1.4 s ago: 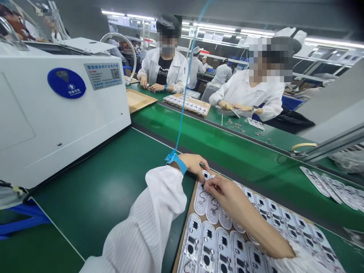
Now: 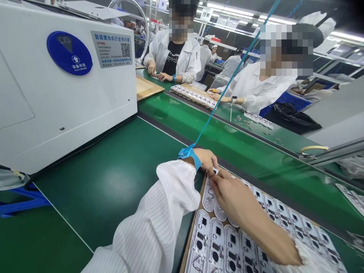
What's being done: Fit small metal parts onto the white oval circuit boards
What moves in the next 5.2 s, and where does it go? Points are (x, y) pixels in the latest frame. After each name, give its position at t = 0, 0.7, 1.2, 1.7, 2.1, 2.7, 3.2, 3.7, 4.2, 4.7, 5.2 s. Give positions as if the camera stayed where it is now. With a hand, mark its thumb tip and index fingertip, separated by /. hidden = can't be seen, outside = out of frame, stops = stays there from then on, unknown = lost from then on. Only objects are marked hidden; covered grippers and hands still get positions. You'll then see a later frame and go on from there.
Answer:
small metal part: hidden hidden hidden hidden (287, 206) (346, 244) (355, 251) (361, 257) (353, 256) (359, 258) outside
left hand: (211, 179)/(216, 169) (216, 182)/(215, 169) (217, 181)/(216, 169) (217, 187)/(216, 167) (244, 185)/(241, 171) (347, 251)/(338, 258) (359, 267)/(350, 249) outside (359, 259)/(357, 263) outside/(349, 263) outside/(358, 262)
right hand: (216, 181)/(212, 184) (241, 197)/(236, 200) (258, 203)/(250, 207) (246, 203)/(238, 209) (292, 203)/(282, 213) outside/(340, 248) outside/(359, 262) outside outside/(356, 265) outside/(351, 266) outside/(345, 268)

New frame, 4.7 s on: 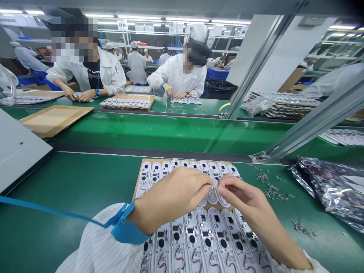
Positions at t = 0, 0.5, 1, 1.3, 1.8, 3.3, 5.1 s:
small metal part: (215, 187) (213, 186) (216, 191) (213, 189) (216, 191) hidden outside
left hand: (211, 186)/(213, 193) (213, 184)/(213, 190) (215, 189)/(217, 192) (208, 184)/(212, 189) (213, 192)/(219, 196) outside outside
right hand: (218, 186)/(218, 194) (212, 190)/(213, 199) (214, 191)/(212, 198) (214, 189)/(213, 195) (215, 185)/(212, 190) outside outside

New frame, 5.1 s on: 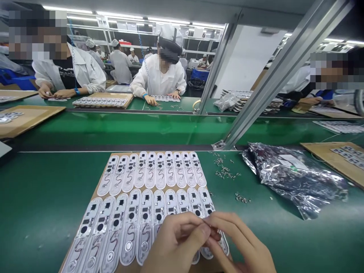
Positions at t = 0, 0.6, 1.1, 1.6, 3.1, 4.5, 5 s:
small metal part: (206, 223) (202, 222) (203, 232) (206, 229) hidden hidden hidden
small metal part: hidden hidden hidden hidden hidden (191, 233) (191, 257)
left hand: (211, 223)/(218, 235) (209, 225)/(209, 229) (203, 220)/(204, 228) (200, 272)/(211, 268) (198, 263)/(204, 246) (185, 235)/(193, 234) (190, 252)/(188, 246)
right hand: (208, 234)/(204, 226) (210, 230)/(204, 228) (217, 237)/(204, 239) (208, 232)/(203, 234) (221, 201)/(219, 203) unknown

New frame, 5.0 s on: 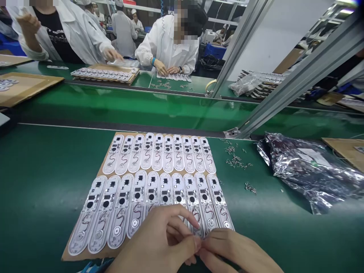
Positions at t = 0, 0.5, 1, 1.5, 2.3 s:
small metal part: (201, 241) (194, 227) (192, 218) (197, 222) hidden
left hand: (200, 238)/(197, 229) (195, 227)/(201, 226) (191, 215)/(201, 222) (187, 218)/(194, 211) (191, 252)/(208, 247)

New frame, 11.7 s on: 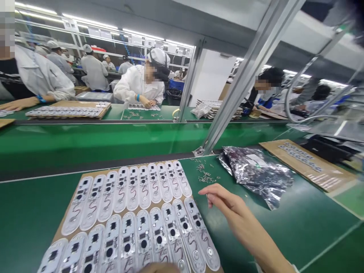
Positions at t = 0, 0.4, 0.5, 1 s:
small metal part: hidden (152, 247) (152, 247) (144, 242)
right hand: (209, 193)/(200, 196) (155, 240)/(148, 252) (154, 242)/(146, 250) (145, 246)/(143, 248)

